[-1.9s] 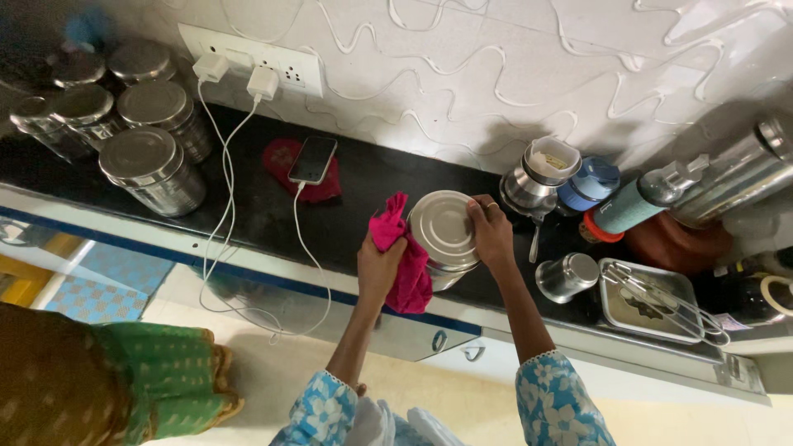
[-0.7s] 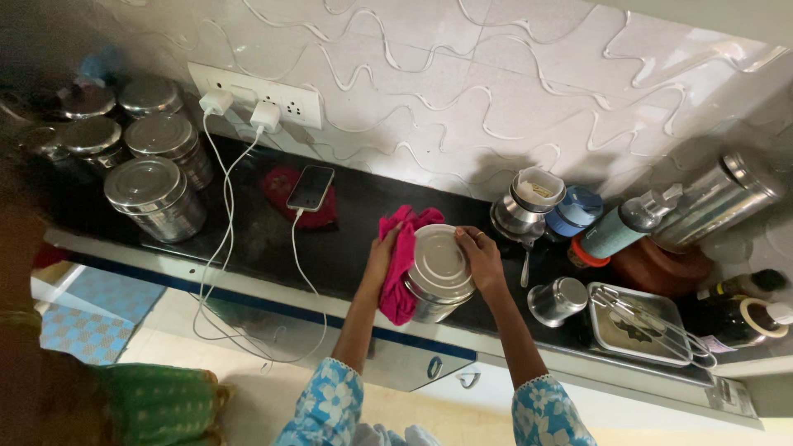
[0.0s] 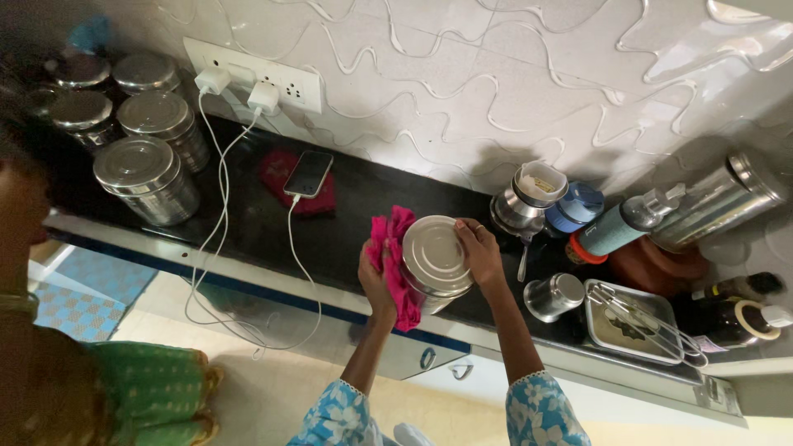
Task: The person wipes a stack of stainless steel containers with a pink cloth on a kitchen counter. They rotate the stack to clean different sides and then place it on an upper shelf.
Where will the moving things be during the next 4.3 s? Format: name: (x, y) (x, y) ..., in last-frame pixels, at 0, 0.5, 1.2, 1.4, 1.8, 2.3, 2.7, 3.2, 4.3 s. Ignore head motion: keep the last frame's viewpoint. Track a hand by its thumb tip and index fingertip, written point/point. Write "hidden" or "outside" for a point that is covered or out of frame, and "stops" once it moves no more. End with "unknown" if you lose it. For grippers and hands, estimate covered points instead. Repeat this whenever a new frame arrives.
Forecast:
pink cloth: (395, 266) (389, 275) (390, 261) (398, 282) (400, 272) (395, 260) (438, 270) (459, 261) (383, 279)
stainless steel container with lid: (436, 263) (433, 265) (434, 265) (427, 247) (433, 257) (435, 263) (439, 277) (425, 255) (430, 262)
left hand: (389, 244)/(386, 239) (377, 255)/(376, 242) (456, 243)/(448, 225) (461, 266)/(458, 253) (452, 254)/(449, 247) (455, 236)/(448, 234) (457, 249)/(455, 236) (471, 292)/(469, 261) (384, 273)/(371, 256)
right hand: (461, 223)/(453, 224) (461, 224)/(452, 226) (485, 212)/(453, 225) (487, 212)/(453, 224) (482, 214)/(449, 226) (478, 213)/(445, 225) (472, 222)/(453, 225) (477, 218)/(449, 225) (469, 226)/(456, 231)

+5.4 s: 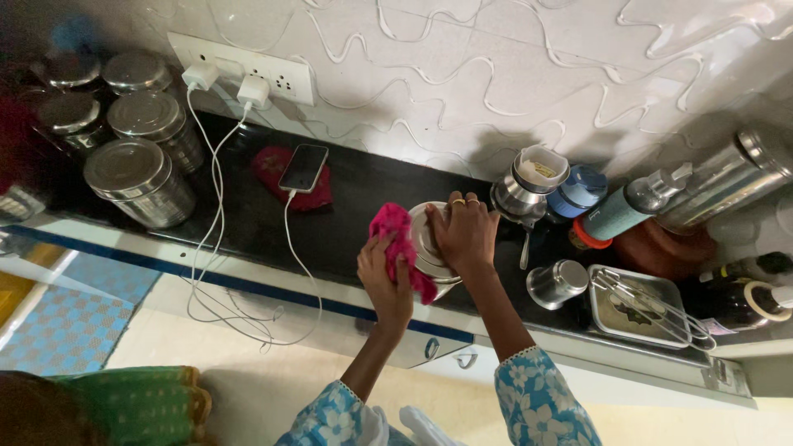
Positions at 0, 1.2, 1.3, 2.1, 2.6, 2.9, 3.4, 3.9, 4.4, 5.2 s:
pink cloth: (398, 248) (387, 257) (383, 265) (427, 225) (421, 233) (417, 232) (422, 278) (440, 301) (418, 278) (413, 299)
stainless steel container with lid: (431, 248) (436, 246) (437, 245) (424, 251) (437, 250) (431, 247) (430, 237) (437, 228) (458, 250) (460, 273)
left hand: (406, 256)/(395, 236) (407, 273)/(390, 237) (404, 276)/(389, 242) (464, 244)/(457, 220) (441, 230)/(439, 205) (433, 208)/(412, 212) (448, 289)/(398, 256) (440, 324)/(432, 286) (424, 291)/(406, 264) (414, 298)/(404, 276)
right hand: (432, 206)/(451, 211) (456, 199)/(464, 206) (455, 199)/(461, 204) (475, 199)/(454, 208) (462, 201)/(452, 218) (464, 202)/(455, 212) (460, 201)/(455, 215) (481, 200)/(475, 193) (501, 218)/(490, 215) (495, 251)/(492, 235)

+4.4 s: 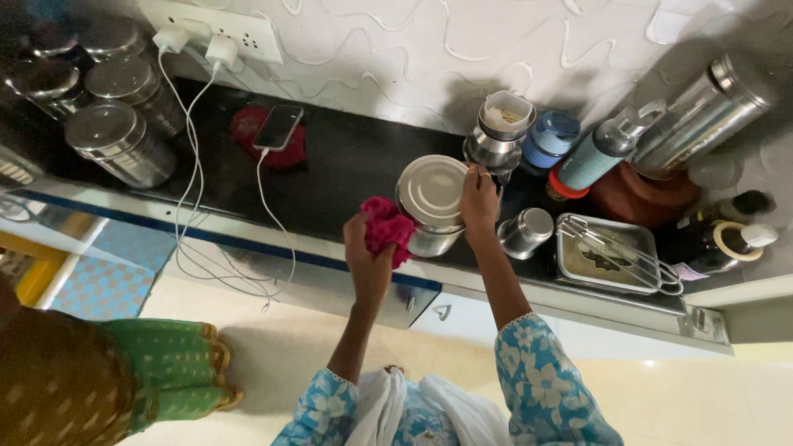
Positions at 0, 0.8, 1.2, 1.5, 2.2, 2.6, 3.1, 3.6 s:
pink cloth: (387, 229) (381, 249) (398, 243) (377, 232) (409, 239) (386, 221) (383, 217) (386, 190)
stainless steel container with lid: (434, 204) (431, 225) (437, 218) (445, 220) (429, 202) (428, 211) (431, 211) (436, 212)
left hand: (394, 242)/(374, 215) (383, 248)/(372, 226) (395, 251)/(378, 222) (370, 230)/(345, 211) (409, 264)/(396, 233) (387, 236)/(372, 209) (387, 222)/(382, 196) (441, 204)/(439, 182)
right hand: (474, 170)/(466, 168) (464, 201)/(463, 186) (469, 203)/(471, 188) (477, 213)/(497, 186) (421, 239)/(443, 195) (435, 204)/(443, 165) (458, 189)/(462, 168) (481, 177)/(453, 171)

